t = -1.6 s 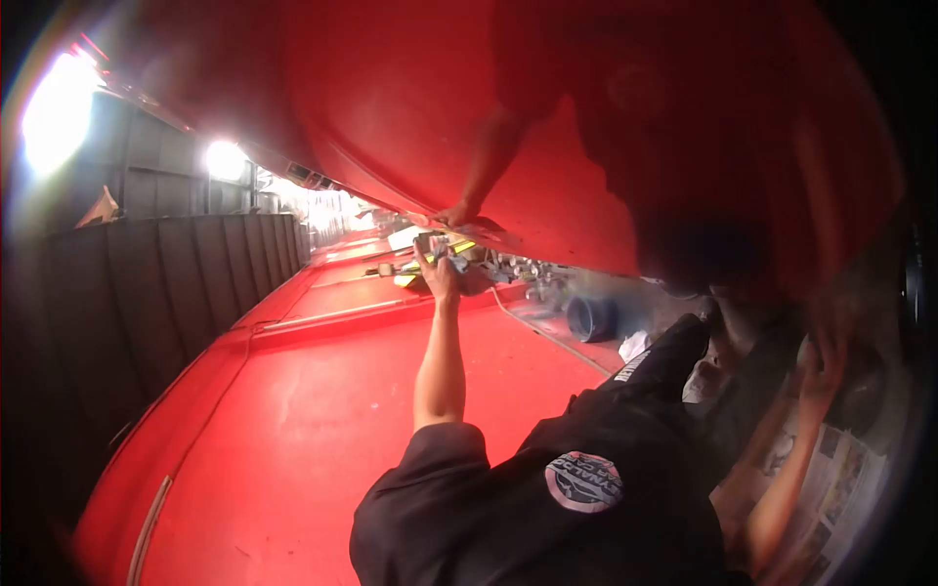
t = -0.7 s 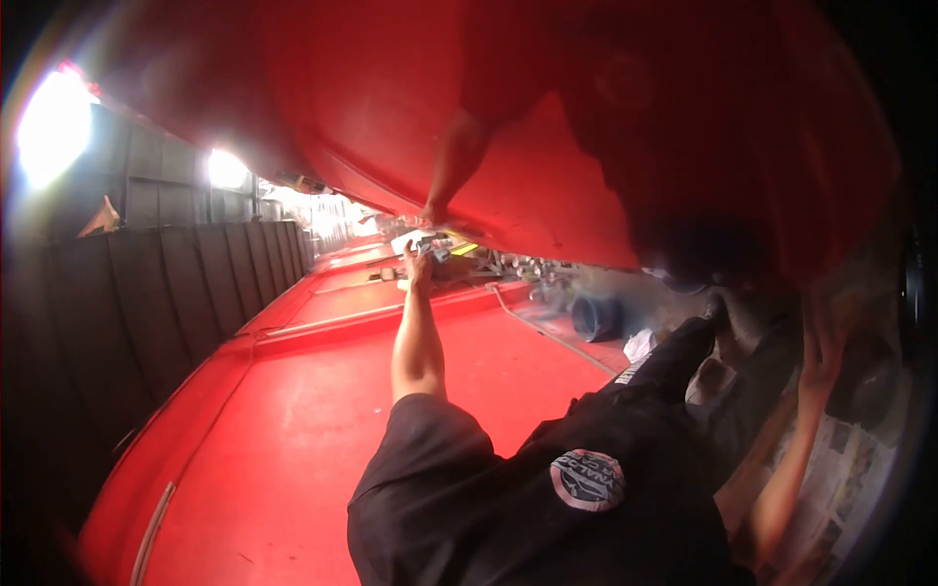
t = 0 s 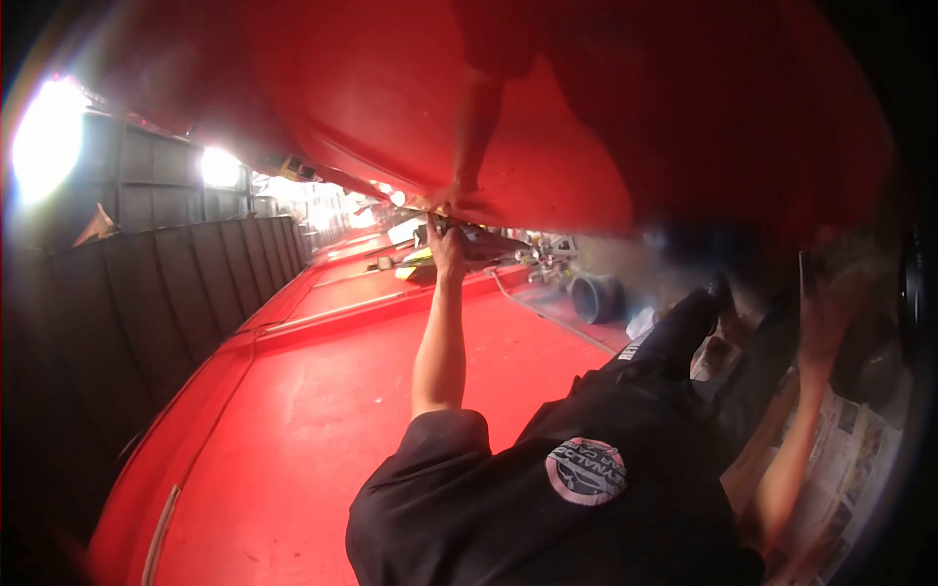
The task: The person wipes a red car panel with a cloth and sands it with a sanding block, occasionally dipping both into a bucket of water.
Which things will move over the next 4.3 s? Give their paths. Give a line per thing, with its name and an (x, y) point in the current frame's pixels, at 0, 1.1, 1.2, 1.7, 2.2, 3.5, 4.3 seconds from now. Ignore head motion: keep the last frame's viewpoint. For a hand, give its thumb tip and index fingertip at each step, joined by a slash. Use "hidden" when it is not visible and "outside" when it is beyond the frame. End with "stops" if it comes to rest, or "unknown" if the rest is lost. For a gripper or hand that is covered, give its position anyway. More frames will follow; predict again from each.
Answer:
blue cloth: (444, 226) (398, 237) (388, 234) (400, 215) (402, 214) stops
black sanding block with sandpaper: (811, 278) (377, 259) (369, 243) (380, 215) stops
left hand: (456, 229)/(429, 209) (394, 233)/(387, 231) (382, 230)/(377, 227) (408, 215)/(392, 212) (413, 216)/(392, 213) stops
right hand: (813, 300)/(818, 278) (393, 271)/(371, 262) (381, 252)/(364, 246) (390, 219)/(375, 217) stops

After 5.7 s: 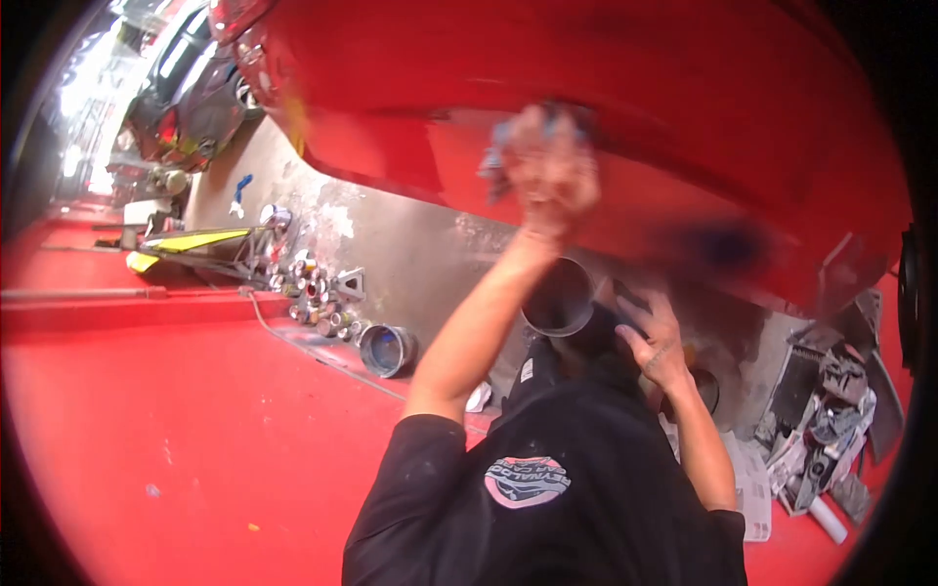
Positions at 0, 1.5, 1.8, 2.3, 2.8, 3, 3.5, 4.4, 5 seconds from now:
blue cloth: (520, 144) (595, 220) (613, 235) (670, 306) (554, 309) (536, 326) (540, 330) (544, 300) (449, 295)
black sanding block with sandpaper: (627, 305) (676, 322) (682, 337) (641, 325) (584, 321) (574, 327) (562, 317) (569, 299) (516, 311)
left hand: (579, 143)/(564, 113) (621, 238)/(654, 226) (630, 260)/(663, 266) (644, 322)/(677, 299) (557, 309)/(556, 303) (541, 322)/(541, 316) (534, 323)/(544, 326) (548, 299)/(544, 300) (450, 286)/(442, 278)
right hand: (622, 332)/(623, 301) (680, 322)/(688, 300) (706, 340)/(696, 327) (641, 301)/(632, 300) (571, 304)/(561, 302) (567, 314)/(564, 310) (555, 311)/(559, 310) (564, 295)/(564, 297) (525, 332)/(512, 305)

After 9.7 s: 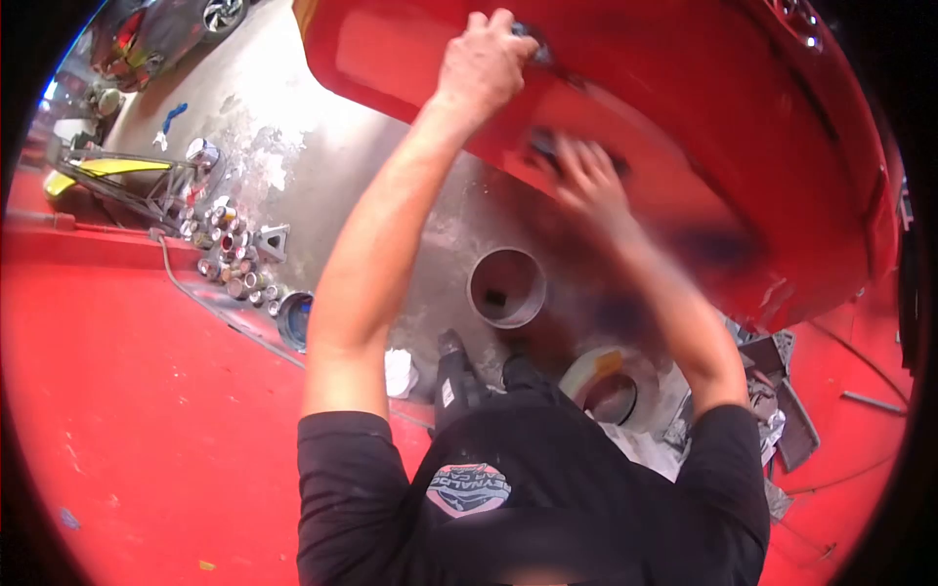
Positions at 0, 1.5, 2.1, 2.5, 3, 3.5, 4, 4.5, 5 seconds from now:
blue cloth: (528, 41) (529, 43) (532, 44) (536, 49) (568, 58) (566, 57) (564, 60) (567, 64) (559, 63)
black sanding block with sandpaper: (576, 155) (622, 149) (718, 246) (742, 269) (756, 267) (697, 241) (669, 224) (676, 226) (636, 192)
left hand: (505, 53)/(530, 40) (517, 61)/(543, 42) (517, 61)/(545, 40) (521, 69)/(549, 46) (551, 80)/(578, 59) (553, 82)/(579, 59) (552, 81)/(577, 61) (555, 87)/(580, 64) (548, 84)/(574, 62)
right hand: (558, 178)/(548, 155) (603, 169)/(598, 153) (700, 248)/(702, 235) (727, 274)/(728, 264) (739, 277)/(742, 265) (682, 265)/(681, 251) (655, 250)/(650, 233) (669, 254)/(662, 231) (630, 227)/(624, 206)

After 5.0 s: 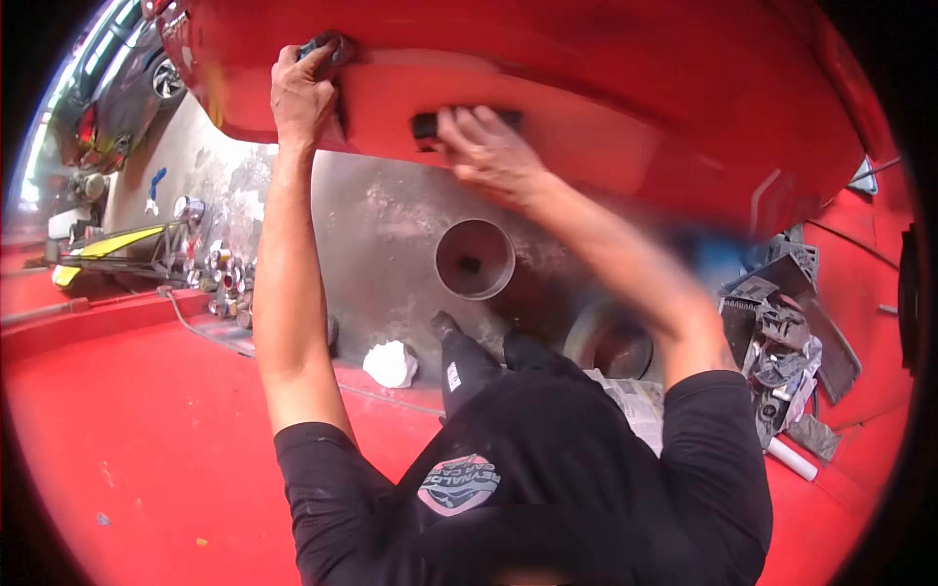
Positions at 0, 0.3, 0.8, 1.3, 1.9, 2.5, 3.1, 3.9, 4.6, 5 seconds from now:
blue cloth: (321, 53) (315, 52) (311, 50) (291, 38) (292, 40) (294, 38) (320, 32) (337, 33) stops
black sanding block with sandpaper: (465, 126) (519, 153) (421, 127) (351, 123) (387, 97) (594, 137) (512, 91) (660, 155) (502, 133) (509, 146)
left hand: (321, 75)/(336, 42) (316, 75)/(328, 46) (301, 77)/(313, 64) (302, 81)/(300, 31) (290, 91)/(303, 34) (290, 79)/(308, 27) (318, 75)/(346, 26) (328, 73)/(352, 24) (334, 74)/(356, 26) (335, 72)/(354, 27)
right hand: (471, 166)/(458, 146) (509, 182)/(495, 167) (417, 157)/(396, 140) (352, 158)/(334, 143) (387, 127)/(365, 111) (578, 151)/(573, 143) (515, 124)/(497, 102) (642, 178)/(634, 159) (500, 172)/(491, 151) (513, 178)/(500, 157)

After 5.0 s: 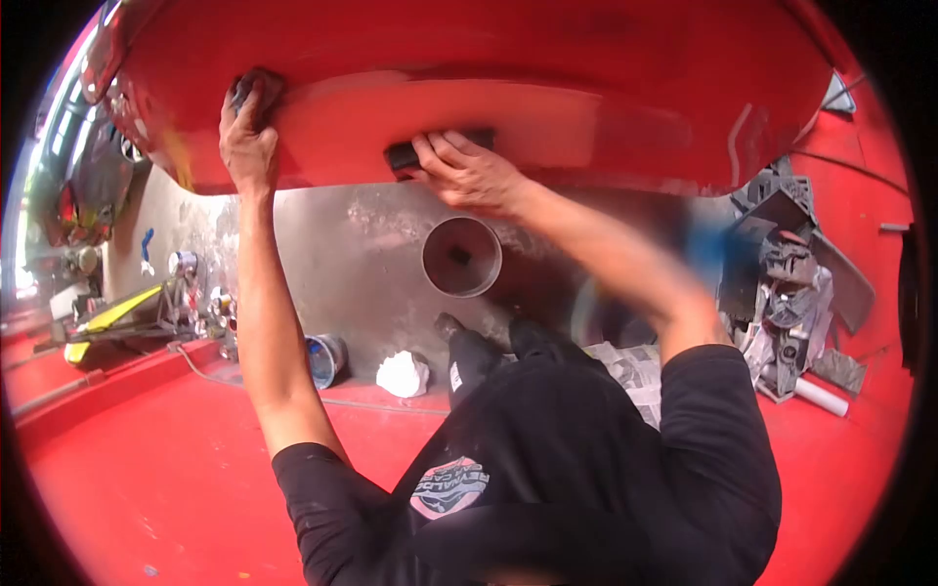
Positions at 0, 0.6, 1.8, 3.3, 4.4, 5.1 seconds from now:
blue cloth: (252, 92) (248, 95) (225, 116) (224, 120) (228, 115) (283, 72)
black sanding block with sandpaper: (438, 149) (576, 164) (302, 169) (320, 152) (497, 134) (467, 104)
left hand: (258, 123)/(263, 78) (253, 127)/(256, 83) (231, 147)/(231, 113) (233, 153)/(232, 119) (233, 141)/(236, 108) (283, 110)/(300, 66)
right hand: (450, 180)/(431, 162) (569, 194)/(559, 180) (316, 201)/(294, 187) (340, 186)/(317, 170) (488, 156)/(470, 141) (470, 138)/(445, 118)

